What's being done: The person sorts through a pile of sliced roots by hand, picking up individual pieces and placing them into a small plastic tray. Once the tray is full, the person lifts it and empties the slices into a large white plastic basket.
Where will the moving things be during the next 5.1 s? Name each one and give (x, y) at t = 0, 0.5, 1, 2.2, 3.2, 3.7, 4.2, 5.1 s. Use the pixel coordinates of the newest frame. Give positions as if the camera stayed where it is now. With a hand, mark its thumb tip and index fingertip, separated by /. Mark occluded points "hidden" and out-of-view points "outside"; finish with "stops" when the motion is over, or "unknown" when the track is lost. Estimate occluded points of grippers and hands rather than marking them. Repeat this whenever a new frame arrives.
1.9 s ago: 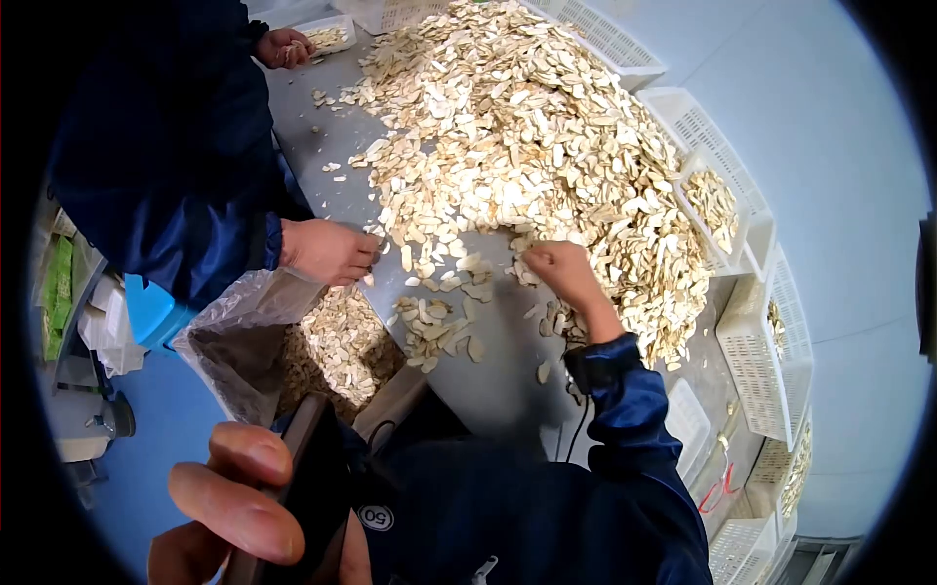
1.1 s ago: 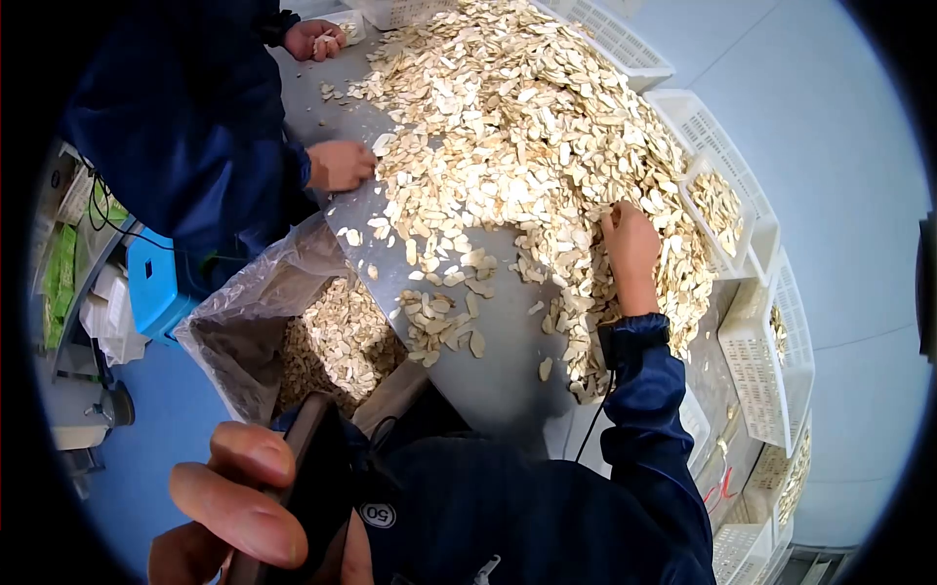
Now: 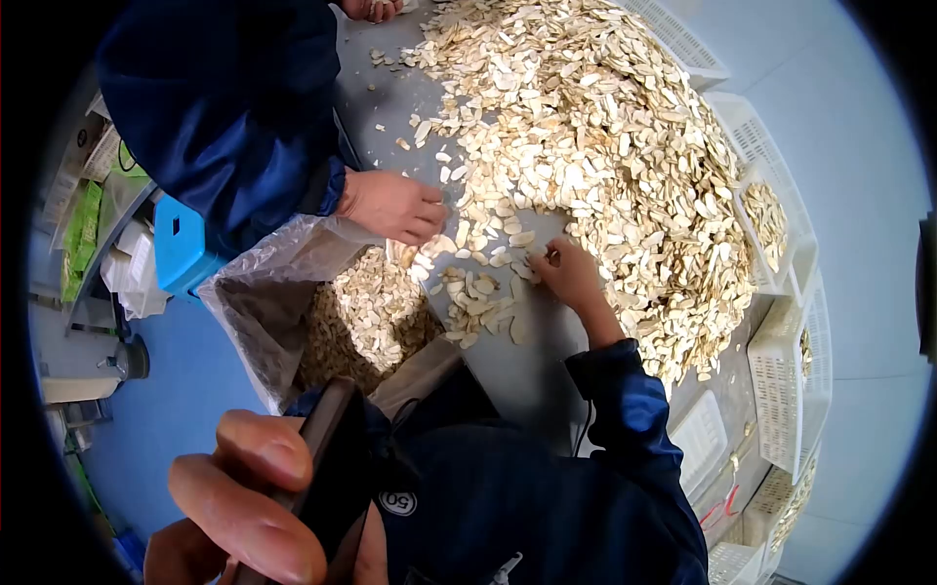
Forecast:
right hand: (534, 257)/(547, 254) (552, 266)/(552, 274) (557, 276)/(563, 269) (501, 349)/(516, 313) (566, 275)/(570, 265) (570, 280)/(560, 283) (586, 271)/(550, 270) (534, 286)/(544, 279)

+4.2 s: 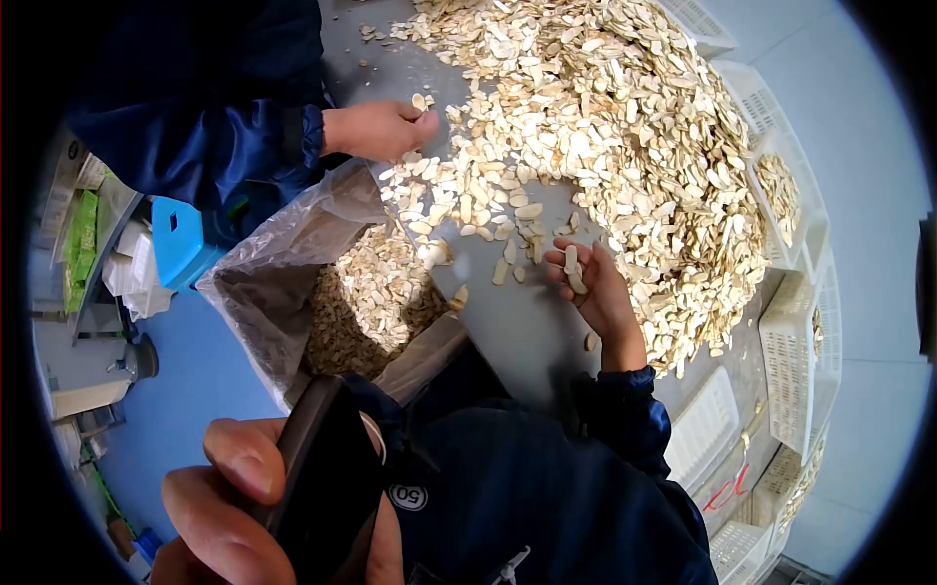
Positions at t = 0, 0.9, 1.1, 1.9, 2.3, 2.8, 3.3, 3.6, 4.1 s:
black smartphone: (325, 477) (321, 474) (318, 469) (320, 484) (321, 488) (325, 489) (330, 497) (335, 510) (363, 539)
right hand: (596, 243)/(558, 243) (542, 260)/(552, 252) (535, 264)/(547, 253) (532, 270)/(536, 263) (531, 278)/(538, 273) (554, 272)/(559, 261) (540, 283)/(552, 275) (542, 305)/(552, 294) (546, 310)/(555, 310)

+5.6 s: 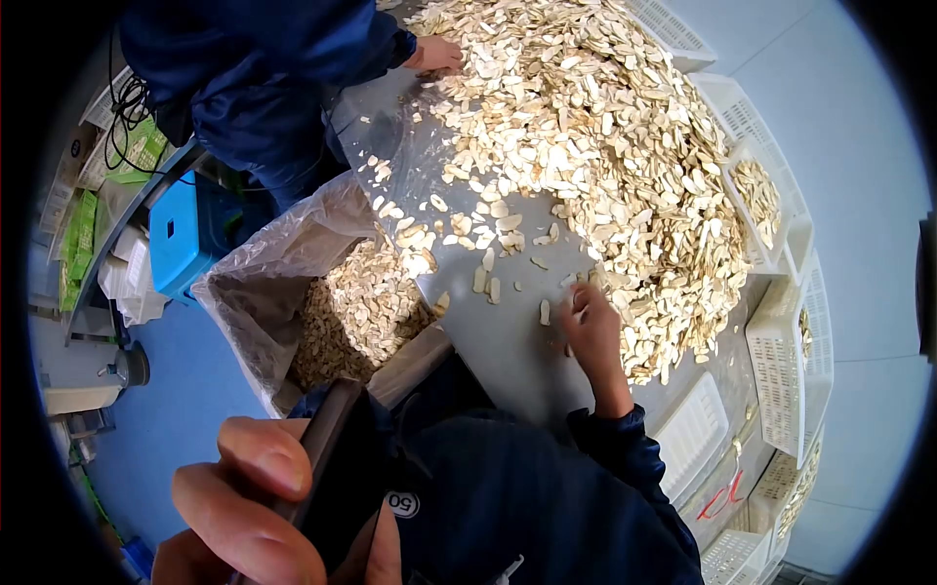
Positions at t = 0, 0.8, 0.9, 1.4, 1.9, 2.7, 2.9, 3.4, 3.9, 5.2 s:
black smartphone: (335, 477) (336, 463) (336, 461) (337, 452) (355, 442) (372, 442) (371, 443) (383, 437) (357, 445) (369, 498)
right hand: (563, 308)/(568, 299) (557, 292)/(565, 269) (533, 289)/(539, 266) (573, 283)/(568, 272) (561, 298)/(562, 279) (603, 279)/(602, 270) (581, 276)/(578, 268) (555, 263)/(552, 254) (567, 274)/(565, 266) (617, 322)/(616, 320)

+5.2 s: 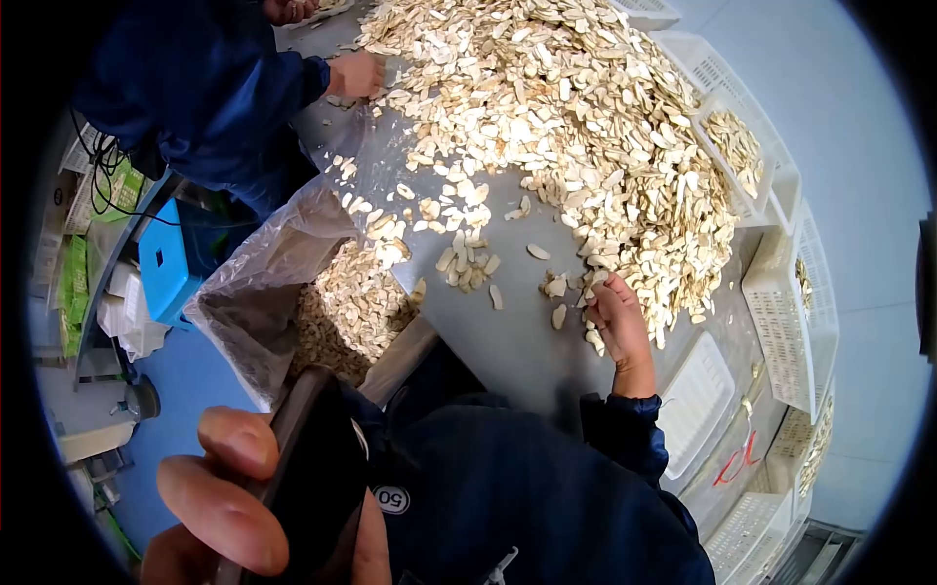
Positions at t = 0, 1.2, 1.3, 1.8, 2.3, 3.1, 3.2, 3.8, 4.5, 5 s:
black smartphone: (307, 472) (321, 491) (314, 489) (309, 485) (297, 453) (306, 457) (306, 456) (301, 452) (311, 464) (321, 494)
oval pale root slice: (537, 252) (537, 252) (537, 252) (540, 255) (523, 269) hidden hidden hidden hidden hidden
right hand: (598, 287)/(596, 285) (580, 282)/(573, 285) (568, 282)/(562, 287) (538, 252)/(544, 245) (568, 280)/(570, 274) (548, 300)/(565, 276) (532, 302)/(547, 275) (579, 278)/(584, 266) (595, 301)/(584, 299) (525, 338)/(529, 335)

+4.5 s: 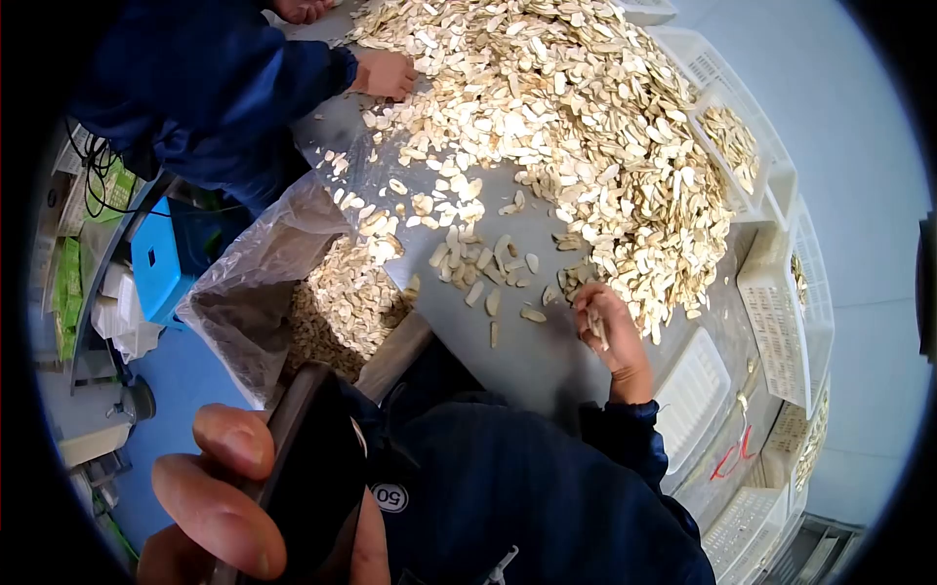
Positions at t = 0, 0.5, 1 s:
black smartphone: (305, 471) (317, 502) (320, 502)
right hand: (590, 297)/(580, 295) (520, 335)/(524, 331) (548, 347)/(547, 337)

